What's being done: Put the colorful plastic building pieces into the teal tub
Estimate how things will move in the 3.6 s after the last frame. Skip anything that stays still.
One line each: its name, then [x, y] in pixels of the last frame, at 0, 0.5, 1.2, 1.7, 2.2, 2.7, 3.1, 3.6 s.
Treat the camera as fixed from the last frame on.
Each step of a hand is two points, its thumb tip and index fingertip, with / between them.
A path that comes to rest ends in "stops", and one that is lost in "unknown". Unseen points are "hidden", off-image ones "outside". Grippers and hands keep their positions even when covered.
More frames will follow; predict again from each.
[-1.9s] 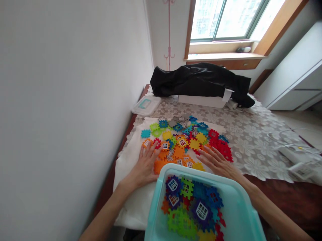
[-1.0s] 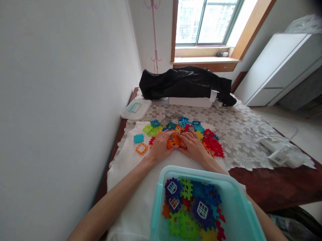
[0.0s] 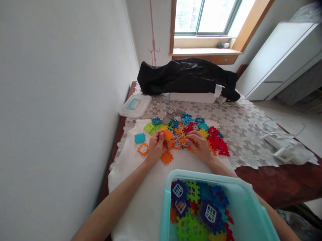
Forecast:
teal plastic tub: [214, 213] [214, 213] [208, 215] [203, 216] stops
solid orange square piece: [167, 136] [198, 189] [183, 210] stops
solid orange square piece: hidden [188, 139] [194, 141] [214, 207] stops
left hand: [165, 131]/[167, 136] [192, 179]/[198, 185] [174, 175]/[168, 173] [182, 152]/[173, 161] [172, 148]/[175, 140] [173, 142]/[173, 137] [173, 138]/[173, 137] [176, 138]/[174, 138]
right hand: [187, 139]/[184, 140] [190, 136]/[186, 133] [200, 139]/[198, 139] [194, 142]/[191, 148] [185, 148]/[185, 140] [185, 147]/[184, 139] [184, 146]/[183, 144] [187, 143]/[187, 142]

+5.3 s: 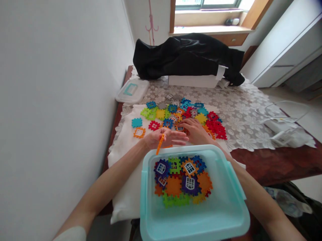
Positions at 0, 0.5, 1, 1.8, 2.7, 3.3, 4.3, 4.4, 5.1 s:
solid orange square piece: [160, 144] [162, 139] [163, 134] [172, 162] [160, 171] stops
orange piece with white window: hidden hidden hidden [183, 121] [202, 150] [189, 153] stops
right hand: [180, 133]/[177, 129] [180, 133]/[179, 129] [180, 129]/[179, 128] [189, 118]/[188, 121] [199, 136]/[197, 142] [182, 125]/[181, 124] [179, 131]/[177, 121] stops

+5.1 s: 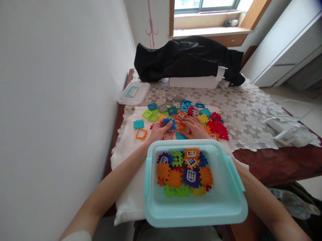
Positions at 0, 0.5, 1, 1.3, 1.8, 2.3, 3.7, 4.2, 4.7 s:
teal plastic tub: [193, 181] [193, 181] [193, 181] [193, 181] [193, 181] [193, 181] [193, 181] [195, 173] [195, 168]
blue window piece: [170, 124] [165, 125] [170, 134] [175, 135] [180, 127] [176, 127] [176, 129] hidden hidden
left hand: [173, 121]/[171, 122] [164, 122]/[167, 127] [166, 128]/[179, 140] [168, 131]/[176, 140] [179, 128]/[177, 129] [176, 131]/[176, 124] [178, 132]/[177, 126] unknown
right hand: [180, 132]/[178, 123] [181, 132]/[179, 123] [181, 132]/[178, 123] [181, 132]/[179, 124] [182, 131]/[179, 125] [180, 133]/[178, 124] [203, 134]/[197, 145] [206, 129]/[193, 138] [200, 132]/[192, 136]

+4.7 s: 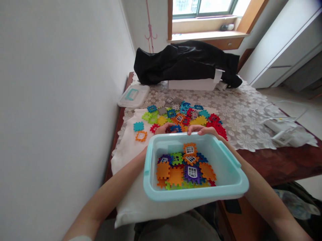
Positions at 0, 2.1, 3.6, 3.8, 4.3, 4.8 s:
blue window piece: hidden [173, 137] [163, 158] stops
right hand: [199, 133]/[191, 137] [194, 139]/[188, 136] [193, 137]/[189, 134] [194, 138]/[189, 135] [194, 140]/[190, 136] [188, 125]/[189, 117]

